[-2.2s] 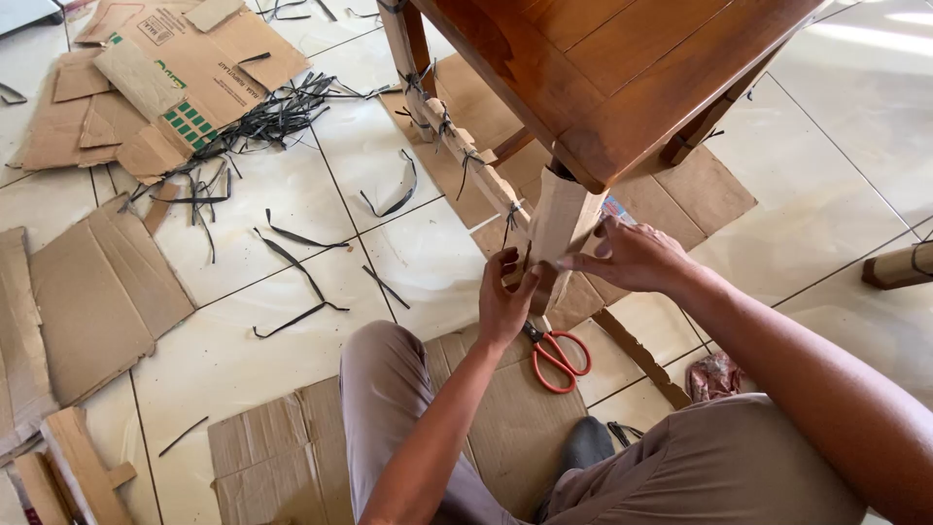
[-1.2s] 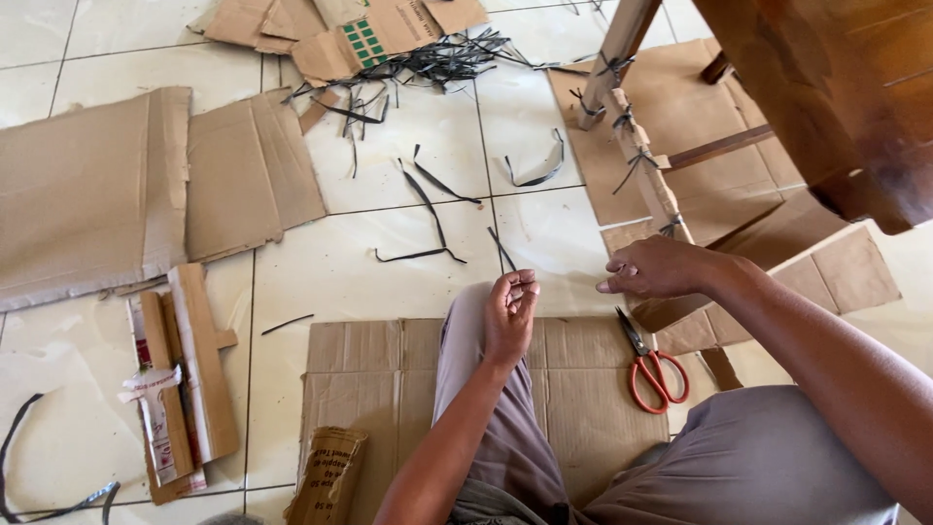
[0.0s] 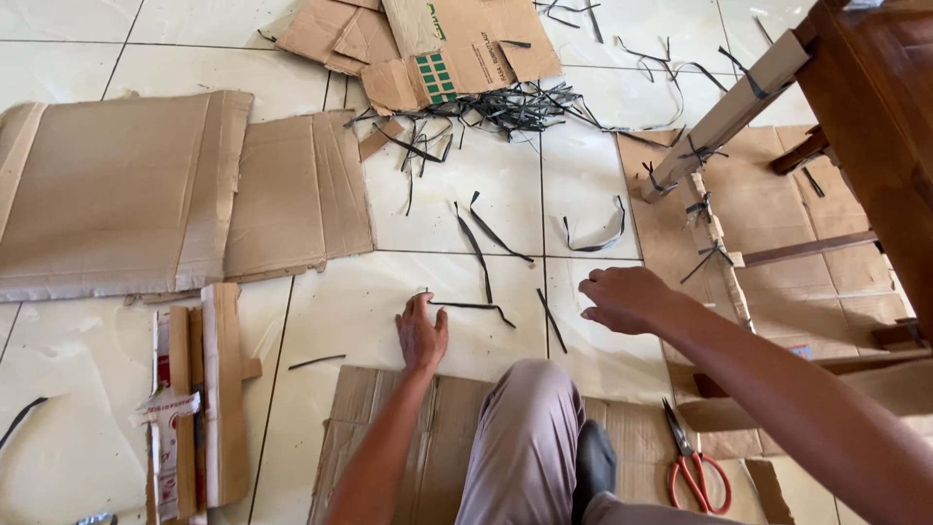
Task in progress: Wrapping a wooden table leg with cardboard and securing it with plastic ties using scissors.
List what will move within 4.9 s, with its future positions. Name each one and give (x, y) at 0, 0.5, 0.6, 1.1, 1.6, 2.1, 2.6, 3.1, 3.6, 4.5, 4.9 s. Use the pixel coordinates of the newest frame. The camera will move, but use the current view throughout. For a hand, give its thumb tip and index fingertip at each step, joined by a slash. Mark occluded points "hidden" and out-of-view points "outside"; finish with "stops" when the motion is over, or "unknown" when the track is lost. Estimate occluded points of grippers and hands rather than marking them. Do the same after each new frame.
folded cardboard leg wrap: (860, 397) (860, 397) (860, 397) (860, 397) (860, 397) (860, 397) (860, 397) (860, 397) (860, 397) (860, 384) (825, 361)
bent black plastic tie: (413, 149) (413, 149) (413, 149) (419, 132) (491, 168) stops
black plastic tie: hidden hidden hidden hidden (582, 95) (577, 114) (566, 191) (637, 340) (672, 397) (876, 403) (838, 382)
left hand: (443, 310)/(433, 295) (467, 269)/(445, 249) (468, 264)/(438, 245) (473, 267)/(441, 244) (473, 270)/(444, 247) (471, 271)/(444, 250) (480, 244)/(479, 237) (610, 329)/(597, 321) (643, 382)/(630, 352) (865, 428)/(822, 337) (864, 403)/(819, 309)
right hand: (588, 310)/(590, 293) (527, 216)/(530, 201) (508, 199)/(513, 183) (446, 182)/(442, 161) (545, 161)/(546, 158) (587, 144)/(586, 132) (568, 239)/(566, 233) (631, 374)/(634, 372) (659, 450)/(664, 448) (774, 394)/(834, 376) (748, 396)/(774, 389)

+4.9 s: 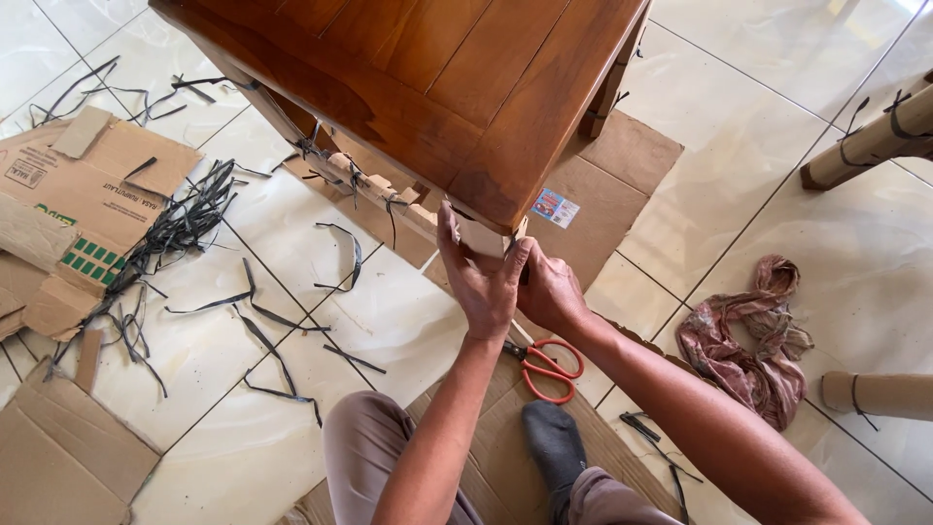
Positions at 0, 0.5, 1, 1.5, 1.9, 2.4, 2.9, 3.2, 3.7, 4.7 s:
folded cardboard leg wrap: (484, 241) (479, 232) (476, 232) (469, 228) (466, 230) (482, 258) (494, 245) (477, 214) stops
black plastic tie: (519, 238) (545, 248) (538, 204) (480, 216) (433, 225) (453, 225) (462, 235) (470, 253) (487, 237) (491, 242)
left hand: (537, 241)/(450, 207) (547, 238)/(491, 200) (535, 228)/(484, 207) (534, 238)/(481, 197) (525, 247)/(457, 182) (454, 224)/(449, 214) (466, 252)/(464, 256) (477, 260)/(479, 260) (497, 246)/(495, 248) (491, 259)/(491, 261)
right hand: (514, 285)/(522, 263) (537, 267)/(534, 250) (542, 190)/(537, 202) (498, 253)/(504, 219) (493, 259)/(485, 206) (496, 258)/(488, 207) (478, 251)/(531, 182) (507, 250)/(539, 224) (503, 255)/(503, 256) (514, 253)/(513, 249)

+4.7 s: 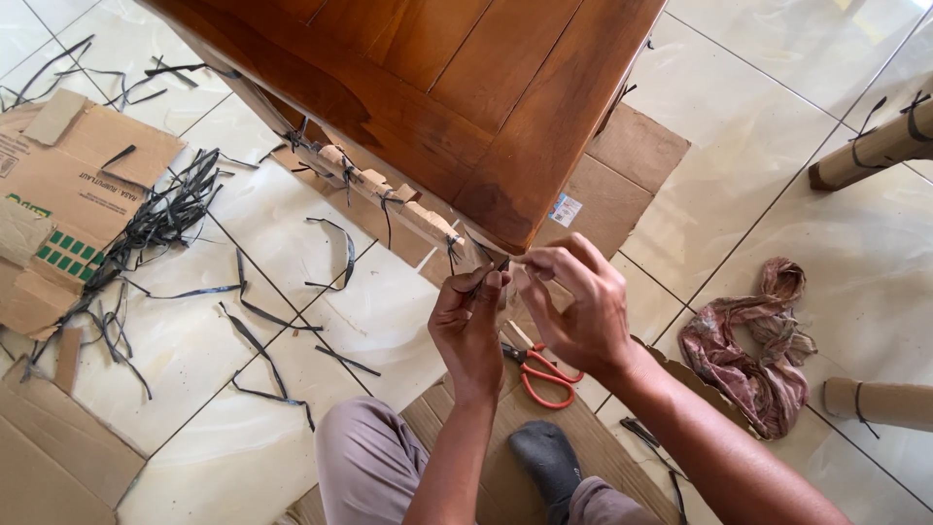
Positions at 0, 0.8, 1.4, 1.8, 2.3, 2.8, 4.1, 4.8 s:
left hand: (496, 272)/(496, 274) (507, 285)/(495, 266) (487, 260)/(497, 263) (493, 263)/(502, 274) (507, 262)/(509, 274) (500, 253)/(507, 268) (505, 268)/(505, 276) (495, 266)/(500, 270)
right hand: (521, 268)/(521, 264) (499, 271)/(505, 268) (515, 278)/(517, 287) (524, 272)/(531, 273) (520, 268)/(518, 265) (520, 261)/(518, 263) (527, 260)/(532, 260) (527, 255)/(531, 261)

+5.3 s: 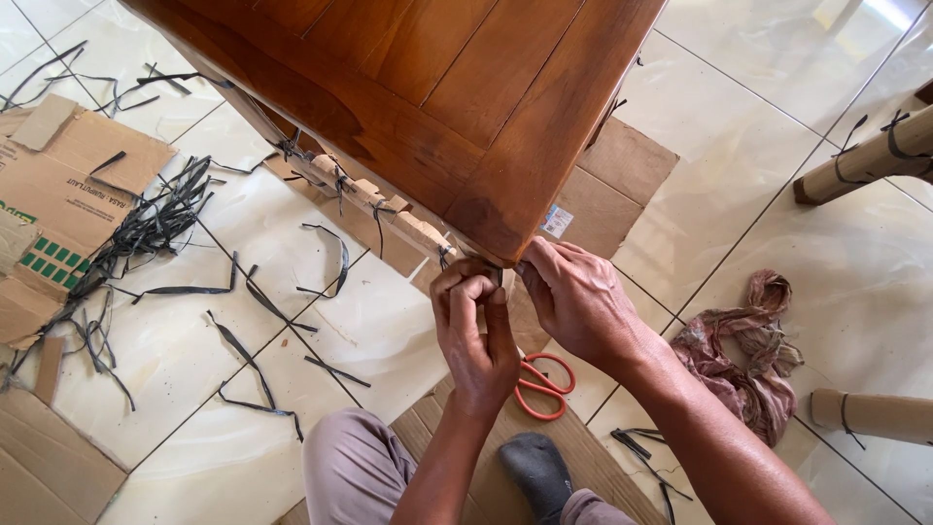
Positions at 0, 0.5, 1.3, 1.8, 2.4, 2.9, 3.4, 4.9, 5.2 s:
left hand: (495, 286)/(498, 286) (481, 275)/(486, 282) (469, 269)/(477, 278) (471, 282)/(474, 283) (495, 280)/(453, 282) (495, 277)/(500, 283) (490, 268)/(488, 281) (494, 270)/(486, 294) (493, 267)/(485, 293)
right hand: (522, 266)/(531, 272) (533, 280)/(538, 283) (539, 276)/(522, 279) (522, 278)/(519, 263) (515, 279)/(514, 277) (518, 280)/(514, 294) (524, 277)/(511, 286) (509, 274)/(513, 278) (513, 277)/(511, 281)

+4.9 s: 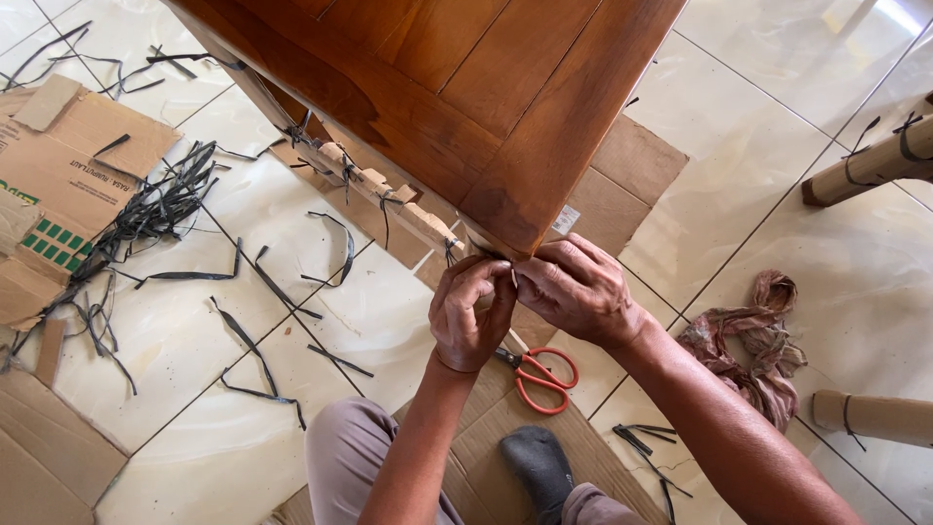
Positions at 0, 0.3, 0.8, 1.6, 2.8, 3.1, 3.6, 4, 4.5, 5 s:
folded cardboard leg wrap: (485, 246) (485, 246) (485, 246) (485, 246) (485, 246) (485, 246) (485, 246) (485, 246) (485, 246) (494, 263)
left hand: (506, 260)/(497, 284) (504, 257)/(496, 283) (498, 266)/(483, 291) (509, 277)/(510, 274) (503, 266)/(505, 272) (506, 267)/(508, 272) (522, 262)/(509, 269) (518, 261)/(513, 272) (513, 266)/(497, 267) (546, 264)/(480, 223)
right hand: (520, 265)/(524, 269) (524, 267)/(522, 271) (515, 266)/(516, 270) (526, 275)/(525, 272) (533, 263)/(542, 265) (538, 260)/(546, 265) (539, 258)/(545, 262) (537, 251)/(547, 258) (567, 242)/(567, 240) (516, 302)/(526, 236)

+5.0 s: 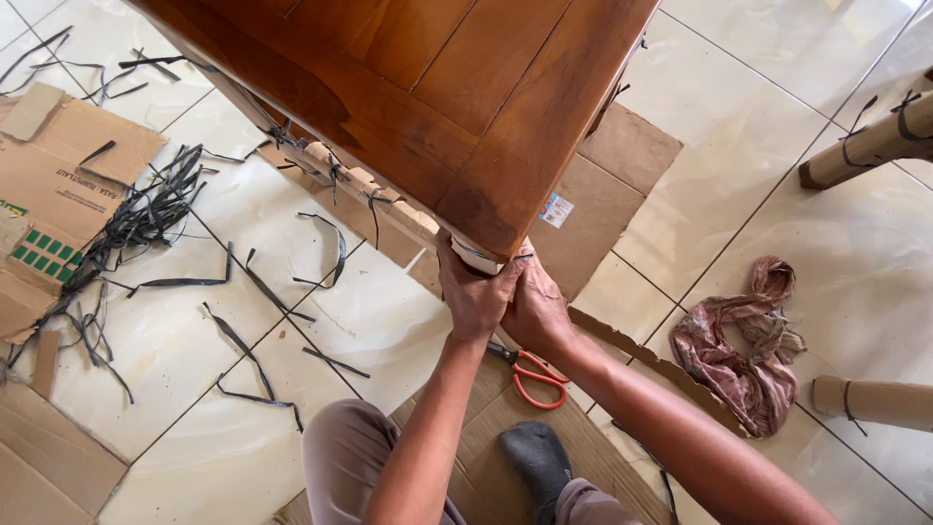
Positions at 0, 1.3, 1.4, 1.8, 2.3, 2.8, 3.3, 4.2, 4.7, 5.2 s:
red-handled scissors: (531, 373) (571, 372) (576, 374) (563, 385) (569, 398) (573, 386) (558, 383) hidden hidden hidden
left hand: (533, 258)/(464, 219) (420, 362)/(401, 347) (424, 364)/(407, 349) (429, 368)/(417, 359) (365, 424)/(362, 419) (308, 488)/(306, 480) (256, 511)/(249, 510) (233, 512)/outside (241, 503)/outside (240, 507)/outside
right hand: (505, 297)/(513, 230) (551, 373)/(546, 354) (555, 373)/(553, 357) (544, 380)/(546, 362) (554, 380)/(552, 351) (566, 373)/(560, 344) (542, 364)/(538, 347) (217, 350)/(217, 336) (129, 313)/(122, 291) (135, 311)/(139, 311)

